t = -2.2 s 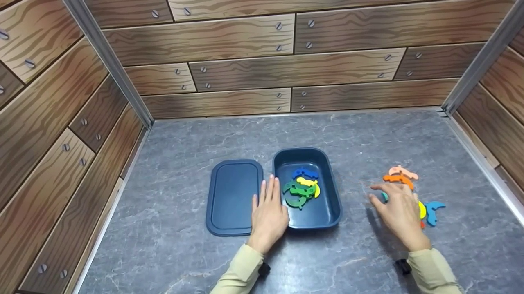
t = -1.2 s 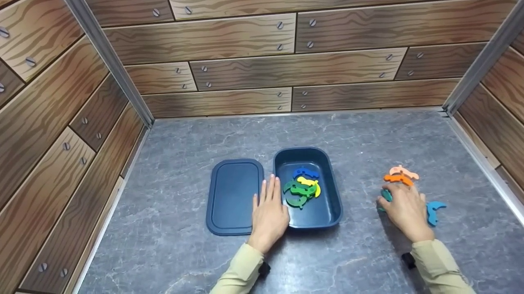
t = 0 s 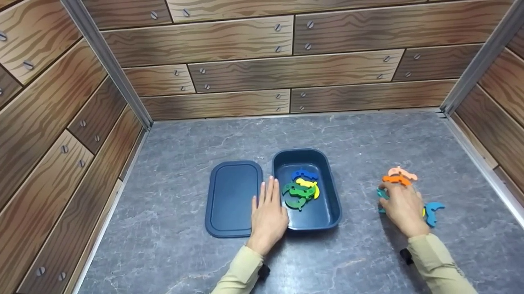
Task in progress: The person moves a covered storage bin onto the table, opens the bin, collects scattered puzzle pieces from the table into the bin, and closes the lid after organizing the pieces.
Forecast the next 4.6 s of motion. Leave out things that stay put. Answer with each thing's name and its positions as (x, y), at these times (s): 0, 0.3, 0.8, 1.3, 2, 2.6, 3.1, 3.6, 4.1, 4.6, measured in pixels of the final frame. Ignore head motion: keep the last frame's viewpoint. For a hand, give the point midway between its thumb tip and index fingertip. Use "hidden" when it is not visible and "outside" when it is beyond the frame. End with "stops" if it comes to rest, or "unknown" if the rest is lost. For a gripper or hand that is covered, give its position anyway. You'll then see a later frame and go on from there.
teal curved puzzle piece: (382, 195) (381, 195) (375, 193) (370, 188) (370, 182) (361, 177) (346, 174) (327, 172) (309, 174) (304, 197)
right hand: (384, 196) (383, 196) (379, 193) (374, 188) (375, 181) (366, 174) (351, 171) (331, 174) (316, 177) (307, 179)

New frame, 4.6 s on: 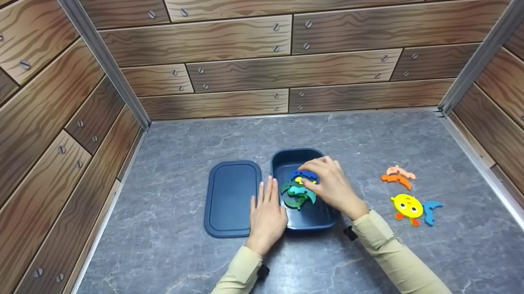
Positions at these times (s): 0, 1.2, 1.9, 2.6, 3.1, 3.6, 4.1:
right hand: (306, 179) (355, 180) (381, 182) (389, 182) stops

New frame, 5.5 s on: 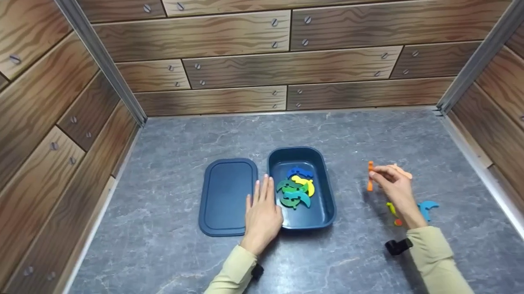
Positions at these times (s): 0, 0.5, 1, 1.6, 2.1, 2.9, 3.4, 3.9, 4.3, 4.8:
orange curved puzzle piece: (370, 176) (364, 172) (356, 166) (347, 160) (339, 154) (317, 161) (303, 169) (299, 176) (302, 186) (302, 186)
right hand: (375, 174) (372, 170) (365, 165) (355, 158) (346, 152) (321, 161) (309, 174) (303, 180) (310, 173) (335, 167)

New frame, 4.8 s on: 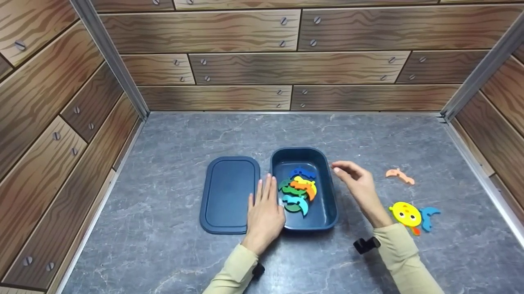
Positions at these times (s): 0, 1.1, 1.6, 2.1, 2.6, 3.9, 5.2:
peach curved puzzle piece: (400, 174) (400, 174) (400, 174) (400, 174) (396, 174) (385, 177) (349, 176)
right hand: (339, 170) (375, 168) (383, 169) (391, 171) (395, 176) (386, 174) (352, 173)

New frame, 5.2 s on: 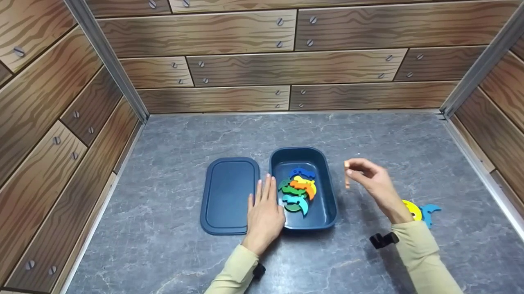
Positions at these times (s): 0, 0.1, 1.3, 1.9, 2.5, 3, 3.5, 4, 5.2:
peach curved puzzle piece: (347, 175) (341, 174) (303, 176) stops
right hand: (351, 172) (345, 171) (309, 179) (311, 178) (336, 184) (360, 190) (383, 196) (391, 202) (397, 212)

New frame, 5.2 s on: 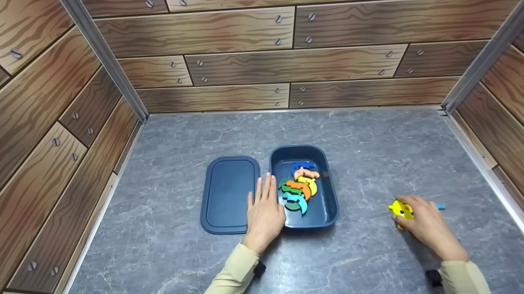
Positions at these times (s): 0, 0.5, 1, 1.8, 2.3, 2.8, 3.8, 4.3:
round yellow face puzzle piece: (404, 210) (401, 209) (396, 202) (378, 194) (360, 185) (341, 179) (308, 181) (313, 195)
right hand: (398, 210) (397, 209) (391, 197) (383, 184) (365, 176) (344, 172) (307, 183) (313, 181)

